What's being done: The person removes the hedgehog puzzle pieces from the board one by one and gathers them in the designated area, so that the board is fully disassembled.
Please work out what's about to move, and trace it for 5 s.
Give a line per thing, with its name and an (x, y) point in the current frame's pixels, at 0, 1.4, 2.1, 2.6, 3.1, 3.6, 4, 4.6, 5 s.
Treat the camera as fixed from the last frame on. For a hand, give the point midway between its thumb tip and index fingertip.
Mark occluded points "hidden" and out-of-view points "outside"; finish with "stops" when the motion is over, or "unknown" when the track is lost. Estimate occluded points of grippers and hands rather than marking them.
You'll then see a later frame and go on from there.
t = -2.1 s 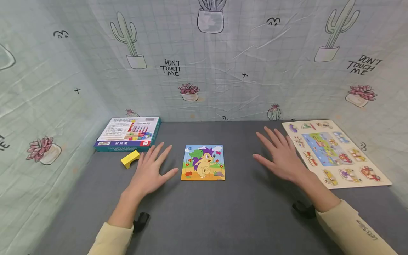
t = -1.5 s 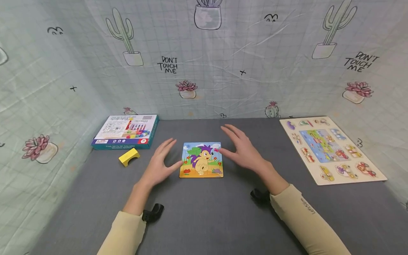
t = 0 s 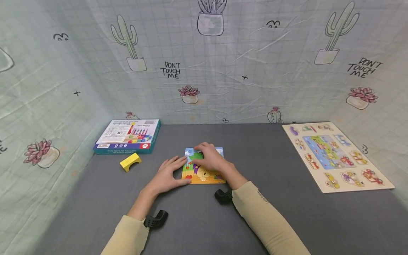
blue and green corner puzzle piece: (192, 154) (192, 154) (192, 152) (192, 151) (201, 148) (221, 144) (229, 144) (231, 148) (231, 147)
right hand: (191, 155) (190, 153) (189, 152) (190, 149) (199, 145) (219, 140) (228, 140) (228, 143) (229, 148)

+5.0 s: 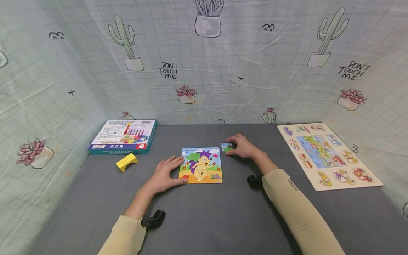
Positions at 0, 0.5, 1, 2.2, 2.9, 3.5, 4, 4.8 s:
right hand: (225, 148) (225, 146) (214, 145) (197, 155) (198, 156) (197, 154) stops

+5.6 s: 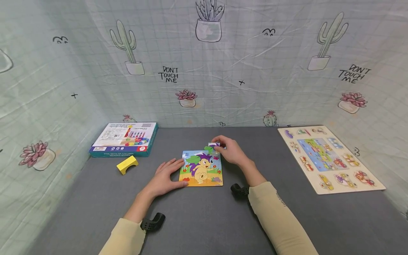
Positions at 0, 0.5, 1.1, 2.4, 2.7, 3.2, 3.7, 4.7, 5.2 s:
green and purple edge puzzle piece: (213, 147) (229, 146) (240, 147) stops
right hand: (212, 146) (228, 144) (240, 145) (242, 150) (242, 150) (241, 148) (229, 144) (210, 156) (211, 158)

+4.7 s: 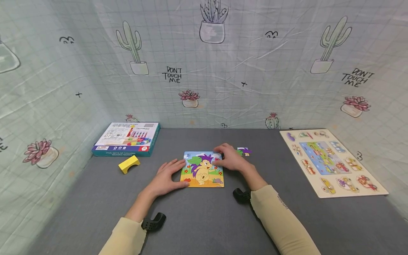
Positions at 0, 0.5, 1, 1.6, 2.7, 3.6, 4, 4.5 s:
sky and butterfly corner puzzle piece: (215, 157) (216, 157) (214, 156) (214, 155) (223, 148) (251, 146) (257, 148) (257, 150)
right hand: (212, 157) (212, 159) (212, 157) (212, 155) (222, 146) (250, 144) (256, 147) (257, 148)

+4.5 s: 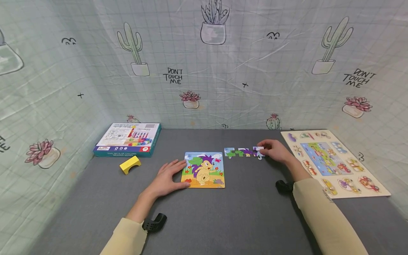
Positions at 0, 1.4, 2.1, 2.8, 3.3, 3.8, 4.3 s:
right hand: (258, 149) (257, 150) (228, 146) (197, 159) (193, 167) stops

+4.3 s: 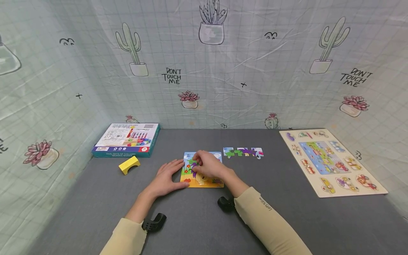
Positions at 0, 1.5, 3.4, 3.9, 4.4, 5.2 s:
red flower and purple spines puzzle piece: (191, 166) (207, 159) (231, 163) stops
right hand: (191, 166) (206, 155) (232, 164) (232, 164) (232, 159) (211, 156)

